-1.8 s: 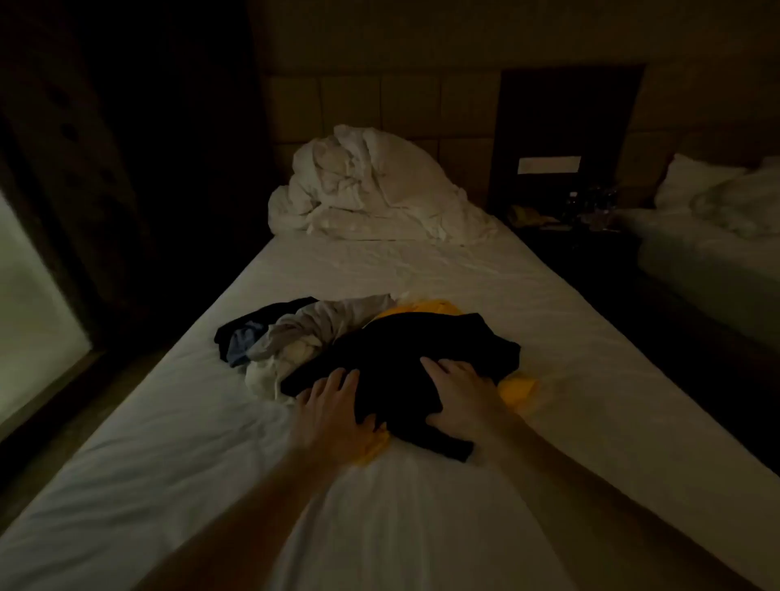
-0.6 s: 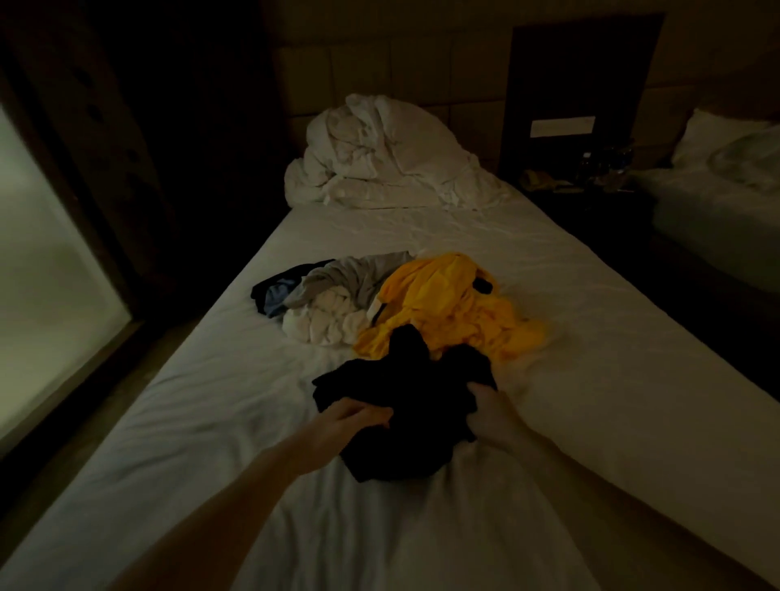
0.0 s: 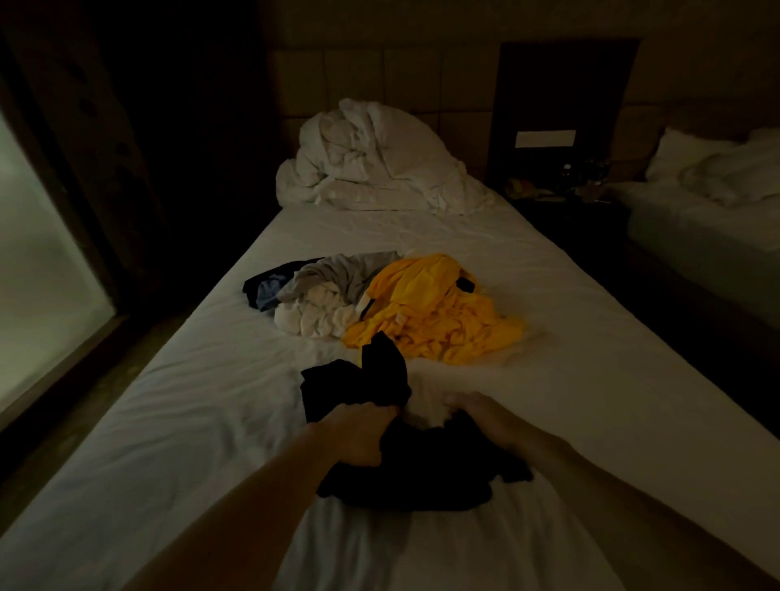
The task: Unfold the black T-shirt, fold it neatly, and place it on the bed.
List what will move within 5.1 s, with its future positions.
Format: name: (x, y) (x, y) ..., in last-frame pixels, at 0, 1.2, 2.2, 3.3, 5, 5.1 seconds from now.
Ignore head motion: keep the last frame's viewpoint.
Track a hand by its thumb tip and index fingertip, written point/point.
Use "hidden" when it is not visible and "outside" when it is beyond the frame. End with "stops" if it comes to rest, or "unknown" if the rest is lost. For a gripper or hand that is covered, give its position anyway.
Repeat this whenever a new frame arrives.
black T-shirt with smiley face: (408, 448) (384, 384) (379, 339) (394, 351) (373, 365) (360, 339)
left hand: (383, 452)/(393, 418) (253, 324)/(261, 327) (344, 274)/(340, 267) (310, 258)/(322, 261) (392, 279)/(394, 283) (372, 236)/(360, 247)
right hand: (436, 396)/(430, 414) (430, 332)/(451, 329) (453, 271)/(461, 265) (444, 235)/(444, 256) unknown

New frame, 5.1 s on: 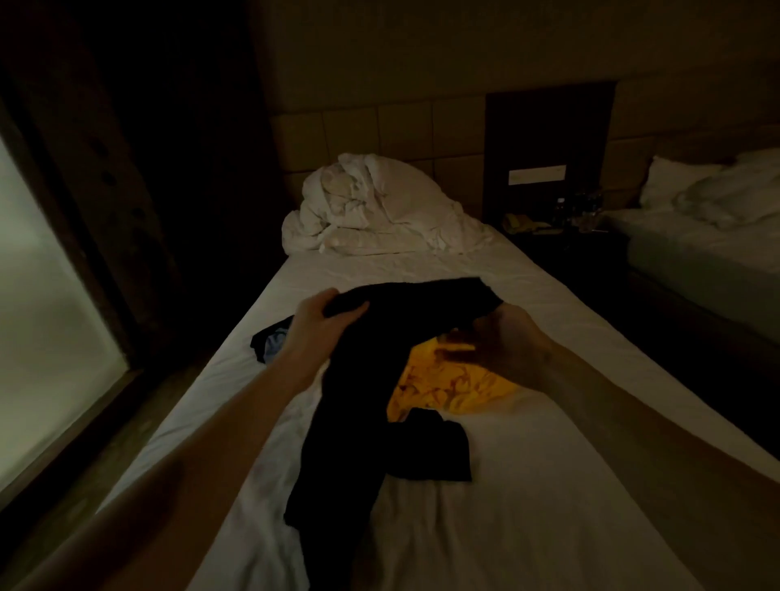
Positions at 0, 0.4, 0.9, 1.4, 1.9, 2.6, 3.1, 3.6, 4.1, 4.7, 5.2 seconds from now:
black T-shirt with smiley face: (360, 408) (346, 399) (363, 378) (378, 360) (392, 485) (419, 521) (386, 442) (397, 446) (364, 432) (387, 430) (401, 447)
left hand: (367, 305)/(356, 316) (341, 300)/(346, 303) (296, 298)/(292, 288) (216, 308)/(230, 297) (340, 409)/(337, 449) (389, 471)/(397, 454) (320, 343)/(316, 363) (412, 372)/(380, 299) (294, 301)/(288, 284) (350, 343)/(351, 324) (373, 292)/(375, 265)
right hand: (464, 296)/(443, 290) (454, 278)/(474, 295) (512, 242)/(512, 239) (543, 246)/(535, 258) (486, 370)/(501, 408) (407, 418)/(407, 418) (440, 335)/(425, 326) (395, 316)/(388, 320) (393, 373)/(383, 363) (395, 284)/(390, 287) (347, 306)/(355, 246)

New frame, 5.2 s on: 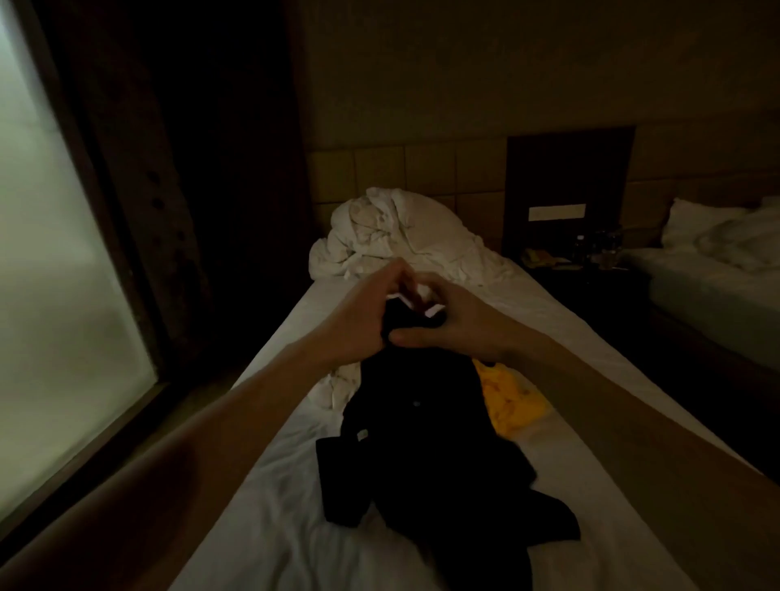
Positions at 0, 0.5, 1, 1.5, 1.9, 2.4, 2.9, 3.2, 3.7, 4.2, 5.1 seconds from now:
black T-shirt with smiley face: (433, 457) (446, 456) (462, 463) (392, 499) (443, 557) (608, 544) (484, 428) (441, 516) (413, 577) (431, 574) outside
left hand: (411, 319)/(414, 296) (425, 495)/(431, 440) (310, 345)/(333, 335) (340, 245)/(360, 222) (282, 274)/(318, 243) unknown
right hand: (391, 330)/(397, 279) (458, 278)/(452, 285) (498, 422)/(486, 398) (455, 470)/(458, 387) (587, 352)/(569, 342) unknown

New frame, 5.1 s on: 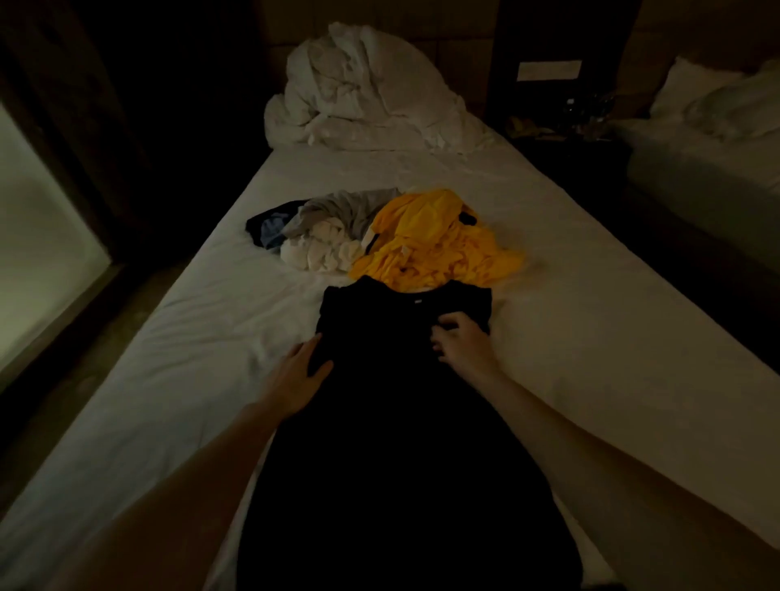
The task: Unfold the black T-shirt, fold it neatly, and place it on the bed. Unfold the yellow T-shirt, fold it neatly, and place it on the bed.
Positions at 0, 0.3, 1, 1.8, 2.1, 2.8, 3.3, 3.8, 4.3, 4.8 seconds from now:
black T-shirt with smiley face: (408, 439) (409, 439) (404, 406) (405, 397) (400, 373) (404, 362) (414, 397) (384, 347) (243, 352) (195, 407)
left hand: (331, 357)/(320, 334) (318, 460)/(283, 454) (364, 553)/(349, 561) (319, 573)/(308, 545) (262, 480)/(269, 450) (313, 259)/(324, 289) (350, 288)/(338, 292) (285, 259)/(286, 255) (87, 235)/(87, 240) (246, 292)/(241, 277)
right hand: (433, 328)/(433, 325) (502, 491)/(540, 472) (422, 572)/(432, 573) outside/(475, 583) (520, 444)/(509, 443) (504, 251)/(498, 273) (450, 288)/(487, 284) (414, 241)/(411, 240) (296, 226)/(298, 225) (344, 297)/(359, 292)

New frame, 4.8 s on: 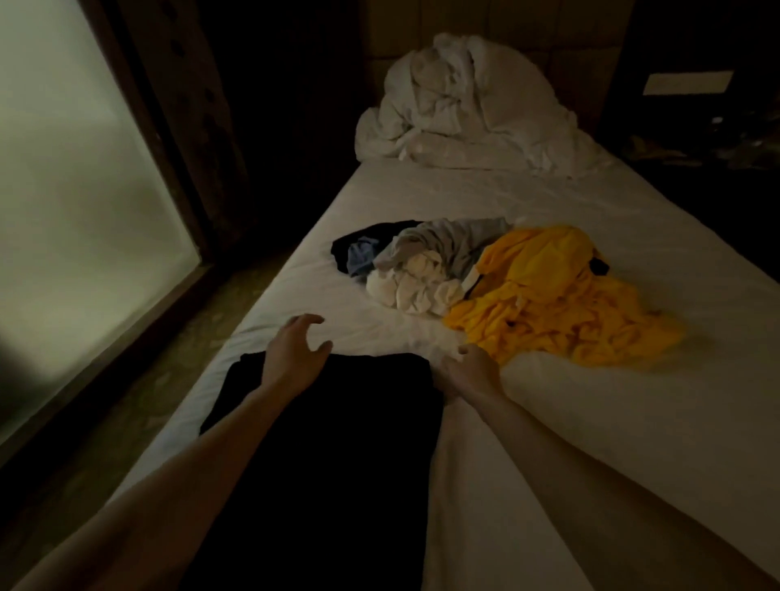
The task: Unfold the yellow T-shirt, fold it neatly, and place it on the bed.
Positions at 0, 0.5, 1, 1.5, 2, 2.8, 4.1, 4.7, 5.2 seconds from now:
yellow T-shirt with blue print: (536, 286) (531, 283) (532, 283) (543, 376) (536, 399) (557, 415) (544, 395) (512, 389) (547, 357)
left hand: (331, 340)/(326, 321) (508, 319)/(498, 296) (514, 284)/(514, 295) (523, 372)/(538, 367) (526, 313)/(534, 326) (573, 369)/(551, 364) (433, 330)/(421, 294) (524, 419)/(529, 401) (534, 339)/(468, 304)
right hand: (442, 358)/(458, 350) (555, 306)/(562, 268) (580, 228)/(574, 250) (625, 351)/(629, 403) (653, 323)/(657, 319) (625, 321)/(612, 322) (687, 239)/(695, 229) (629, 493)/(600, 417) (745, 269)/(720, 291)

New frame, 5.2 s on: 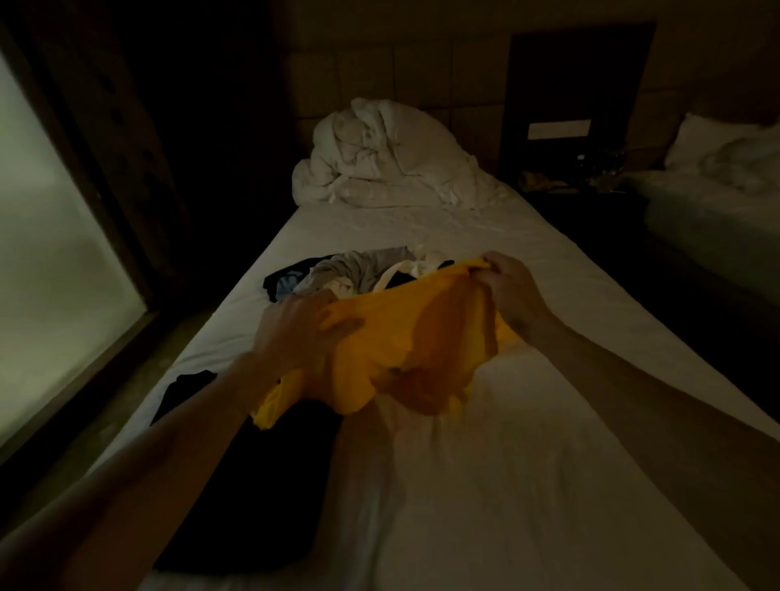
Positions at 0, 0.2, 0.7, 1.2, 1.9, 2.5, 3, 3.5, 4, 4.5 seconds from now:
yellow T-shirt with blue print: (402, 341) (396, 328) (371, 342) (338, 320) (392, 387) (390, 348) (444, 282) (579, 300) (464, 328) (427, 432)
left hand: (363, 322)/(333, 307) (334, 304)/(305, 293) (357, 237)/(364, 231) (257, 172)/(264, 188) (358, 300)/(359, 308) (325, 215)/(328, 255) (300, 113)/(316, 137) outside (322, 58)/(304, 89) (373, 343)/(367, 330)
right hand: (469, 266)/(468, 281) (441, 208)/(448, 237) (358, 189)/(356, 180) (403, 304)/(396, 312) (401, 300)/(411, 293) (486, 262)/(490, 260) (630, 59)/(617, 71) outside (659, 40)/(638, 44) (447, 360)/(458, 346)

